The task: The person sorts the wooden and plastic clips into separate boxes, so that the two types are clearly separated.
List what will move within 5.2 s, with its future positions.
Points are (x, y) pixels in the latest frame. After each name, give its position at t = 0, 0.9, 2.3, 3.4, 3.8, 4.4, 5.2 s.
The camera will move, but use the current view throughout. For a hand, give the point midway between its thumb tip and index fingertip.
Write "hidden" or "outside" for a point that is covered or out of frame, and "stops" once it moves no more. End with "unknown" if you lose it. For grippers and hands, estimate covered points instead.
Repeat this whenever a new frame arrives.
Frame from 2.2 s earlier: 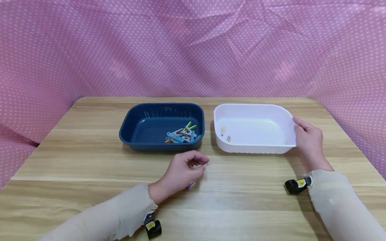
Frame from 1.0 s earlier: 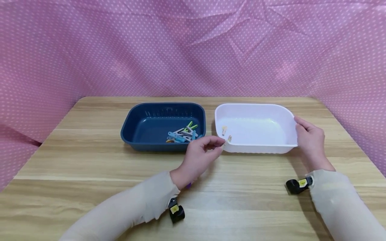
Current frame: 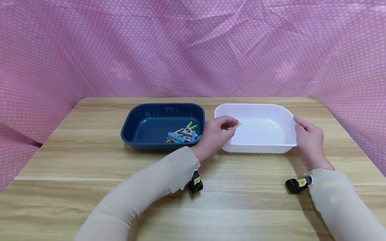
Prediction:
small wooden clip: (236, 125) (235, 141) stops
left hand: (234, 126) (224, 131) (203, 161) (194, 179) stops

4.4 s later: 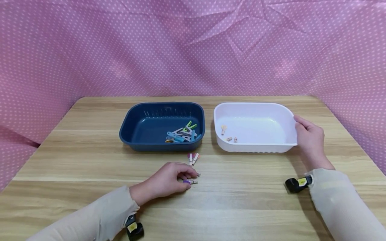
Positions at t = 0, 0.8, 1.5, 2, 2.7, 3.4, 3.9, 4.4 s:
wooden clip with purple decoration: (191, 181) (191, 179) (192, 178) (192, 176) (195, 173) (205, 169) (212, 163) (217, 157)
left hand: (192, 181) (192, 179) (193, 178) (195, 176) (195, 172) (205, 167) (210, 161) (216, 154)

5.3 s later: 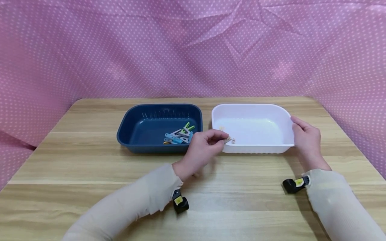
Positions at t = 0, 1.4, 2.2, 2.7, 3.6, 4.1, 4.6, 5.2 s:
left hand: (224, 140) (224, 122) (214, 138) (201, 157) (192, 169) (191, 172) (195, 179) (197, 180)

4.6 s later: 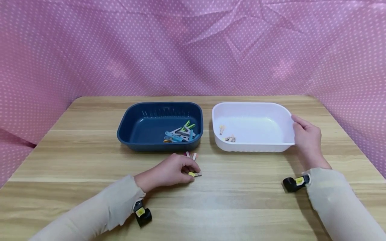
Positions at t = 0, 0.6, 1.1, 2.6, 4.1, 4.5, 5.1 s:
wooden clip with yellow decoration: (195, 174) (195, 176) (195, 175) (199, 158) (219, 131) (224, 128) (224, 131)
left hand: (195, 176) (196, 178) (195, 176) (197, 157) (217, 131) (222, 128) (224, 118)

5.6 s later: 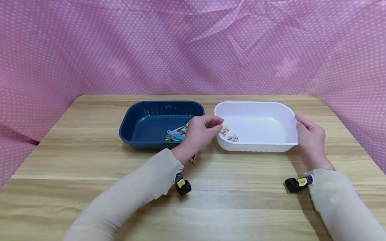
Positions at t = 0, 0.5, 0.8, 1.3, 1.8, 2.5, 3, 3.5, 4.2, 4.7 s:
left hand: (220, 124) (212, 132) (204, 136) (196, 148) (196, 153) (194, 155) (194, 158) (194, 164) (193, 161) (196, 166)

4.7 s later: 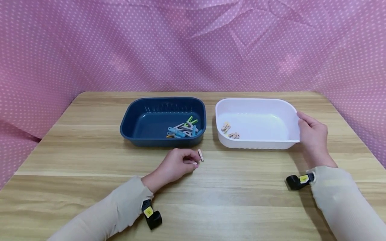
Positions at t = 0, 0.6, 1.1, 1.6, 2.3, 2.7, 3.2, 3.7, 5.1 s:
wooden clip with pink decoration: (194, 163) (197, 163) (201, 160) (205, 156) (209, 150) (214, 148) (219, 144) (226, 139) (236, 127)
left hand: (197, 164) (199, 162) (201, 157) (204, 153) (208, 146) (212, 144) (217, 140) (223, 135) (234, 124)

